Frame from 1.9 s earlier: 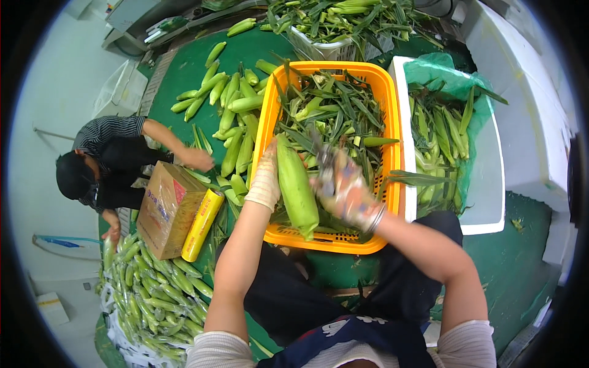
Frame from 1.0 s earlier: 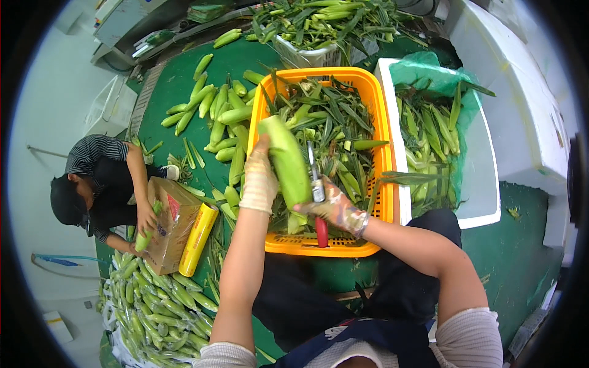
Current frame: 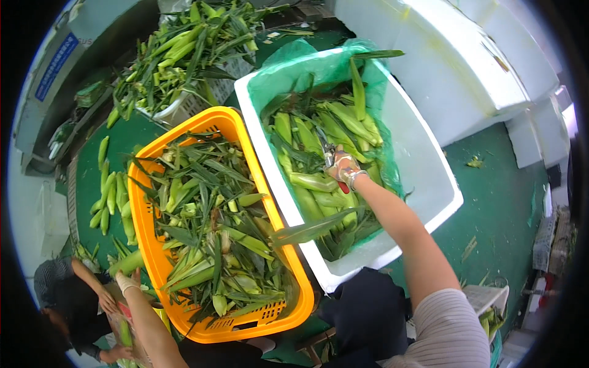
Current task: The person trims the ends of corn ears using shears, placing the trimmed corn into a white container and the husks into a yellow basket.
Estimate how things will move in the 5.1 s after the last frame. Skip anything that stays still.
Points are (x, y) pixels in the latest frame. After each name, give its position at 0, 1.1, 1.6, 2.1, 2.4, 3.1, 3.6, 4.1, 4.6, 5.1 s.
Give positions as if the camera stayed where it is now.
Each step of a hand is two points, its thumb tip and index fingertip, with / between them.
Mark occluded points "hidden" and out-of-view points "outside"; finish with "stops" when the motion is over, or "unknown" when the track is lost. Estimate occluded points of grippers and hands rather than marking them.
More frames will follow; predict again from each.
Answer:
red-handled shears: (331, 161) (208, 294) (194, 277) (164, 244) (197, 173) (204, 248) (213, 268) (209, 297) (202, 296) (215, 302)
green ear of corn: (127, 264) hidden hidden (137, 294) stops
green ear of corn: (315, 181) (133, 244) (149, 250) (205, 239) (225, 203) (193, 226) (202, 245) (183, 295) (188, 260) (206, 282)
left hand: (117, 268)/(123, 267) (80, 287)/(84, 281) (86, 298)/(96, 286) (147, 245)/(151, 240) (159, 247)/(164, 253) (156, 257)/(154, 236) (185, 276)/(165, 258) (127, 279)/(161, 282) (148, 269)/(159, 256) (102, 258)/(132, 237)
right hand: (326, 169)/(337, 154) (200, 308)/(203, 276) (185, 288)/(190, 283) (154, 261)/(162, 237) (169, 180)/(185, 165) (180, 275)/(198, 246) (203, 300)/(207, 260) (203, 328)/(209, 304) (189, 321)/(195, 281) (217, 340)/(205, 314)

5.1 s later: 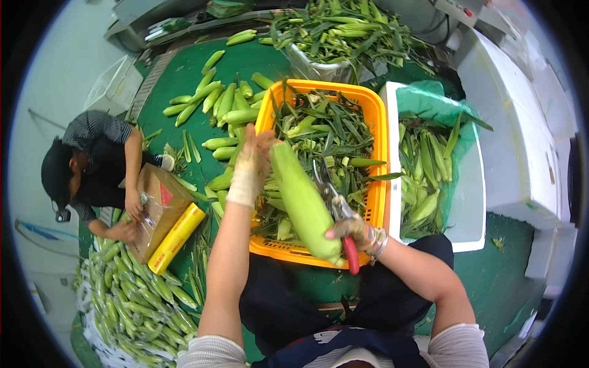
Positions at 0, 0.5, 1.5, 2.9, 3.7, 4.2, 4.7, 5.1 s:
red-handled shears: (341, 209) (425, 169) (384, 145) (320, 219) (350, 191) (411, 194) (399, 180) (458, 156)
green ear of corn: (304, 202) (185, 140) (222, 164) (222, 164) (222, 164) hidden hidden hidden
green ear of corn: hidden hidden (351, 138) (279, 185) (259, 190) (207, 159) hidden hidden
left hand: (249, 130)/(275, 134) (170, 143)/(178, 141) (343, 184)/(331, 153) (290, 178)/(275, 159) (259, 179)/(270, 169) (195, 135)/(197, 135) (271, 161)/(276, 160) (335, 169)/(342, 174)
right hand: (325, 239)/(313, 219) (418, 183)/(421, 180) (358, 162)/(374, 133) (303, 241)/(316, 208) (339, 205)/(354, 184) (401, 196)/(410, 195) (392, 182)/(401, 182) (417, 159)/(445, 136)

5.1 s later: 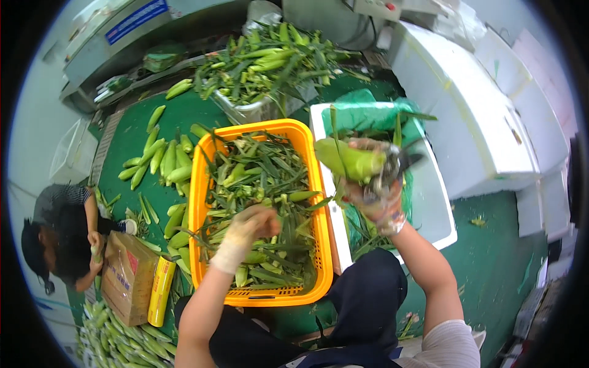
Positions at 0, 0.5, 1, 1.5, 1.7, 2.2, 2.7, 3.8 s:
red-handled shears: (387, 170) (271, 225) (253, 236) (275, 225) (262, 268) (261, 257) (388, 190) (327, 213)
green ear of corn: (350, 161) (170, 204) (206, 246) (195, 236) (178, 209) (171, 220) hidden (151, 201)
left hand: (258, 215)/(270, 216) (161, 199)/(166, 188) (207, 238)/(214, 225) (176, 211)/(189, 211) (155, 203)/(158, 202) (192, 212)/(180, 204) (176, 208)/(174, 195) (253, 190)/(252, 179)
right hand: (338, 187)/(365, 154) (265, 237)/(271, 214) (244, 265)/(236, 222) (254, 250)/(269, 238) (246, 287)/(258, 270) (253, 271)/(259, 269) (371, 203)/(381, 199) (327, 230)/(331, 205)

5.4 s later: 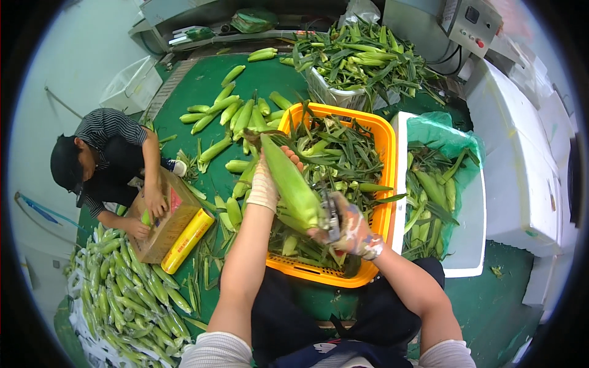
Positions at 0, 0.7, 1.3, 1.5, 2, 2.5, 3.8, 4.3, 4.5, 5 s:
red-handled shears: (331, 217) (419, 158) (385, 184) (352, 227) (350, 216) (353, 197) (431, 190) (378, 193) (385, 201) (435, 191)
green ear of corn: (290, 184) (368, 170) (306, 200) (297, 205) (300, 227) (325, 203) (349, 190) (341, 216) (292, 191) (217, 157)
left hand: (259, 142)/(284, 149) (305, 185)/(290, 180) (322, 173)/(316, 178) (319, 179)/(304, 176) (323, 207)/(324, 216) (333, 216)/(332, 194) (297, 167)/(299, 193) (340, 213)/(337, 202) (256, 168)/(262, 163) (203, 138)/(208, 148)
right hand: (311, 231)/(328, 203) (398, 153)/(406, 144) (366, 189)/(378, 180) (337, 244)/(347, 227) (339, 235)/(342, 228) (333, 201)/(335, 208) (405, 194)/(409, 188) (350, 210)/(357, 202) (362, 208)/(369, 201) (434, 199)/(445, 193)

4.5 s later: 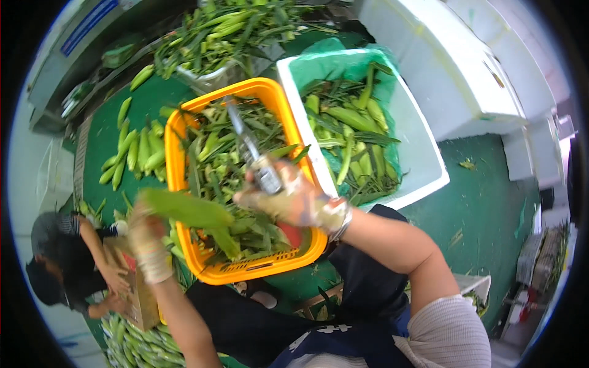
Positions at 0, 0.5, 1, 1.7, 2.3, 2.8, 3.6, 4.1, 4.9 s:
red-handled shears: (267, 177) (355, 121) (356, 111) (233, 219) (240, 198) (242, 184) (240, 210) (235, 211) (237, 177)
green ear of corn: (187, 209) (133, 203) hidden hidden hidden hidden hidden hidden hidden
green ear of corn: (352, 120) (352, 120) (319, 105) (158, 200) (188, 217) (172, 222) (205, 234) (189, 214) (234, 222)
left hand: (140, 209)/(148, 198) (113, 194)/(122, 200) (208, 153)/(210, 151) (122, 212)/(131, 205) (139, 208)/(157, 204) (128, 196)/(143, 197) (216, 229)/(211, 209) (152, 197)/(175, 183) (207, 199)/(226, 197)
right hand: (238, 201)/(252, 184) (357, 130)/(366, 119) (341, 128)/(344, 111) (215, 238)/(228, 204) (222, 217)/(236, 207) (237, 204)/(249, 174) (237, 238)/(231, 214) (216, 236)/(225, 224) (217, 180)/(227, 177)

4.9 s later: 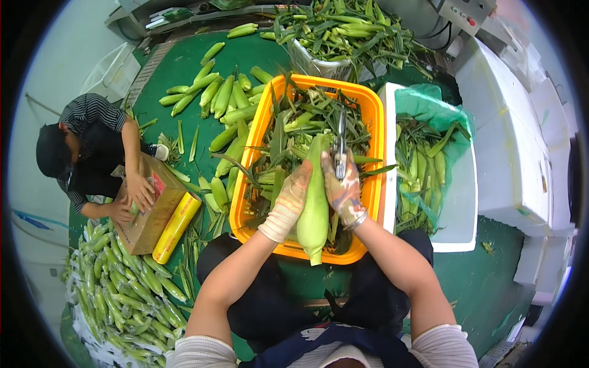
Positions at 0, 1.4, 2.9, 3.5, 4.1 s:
red-handled shears: (341, 161) (357, 119) (382, 147) (387, 150) (397, 152)
green ear of corn: (315, 198) (323, 198) (330, 170) (309, 160) (307, 155)
left hand: (305, 166)/(314, 173) (317, 170)/(336, 195) (330, 204)/(313, 169) (319, 171)/(312, 161) (325, 186)/(302, 148)
right hand: (324, 155)/(329, 157) (349, 126)/(363, 124) (367, 139)/(365, 146) (365, 155)/(368, 148) (368, 155)/(385, 149)

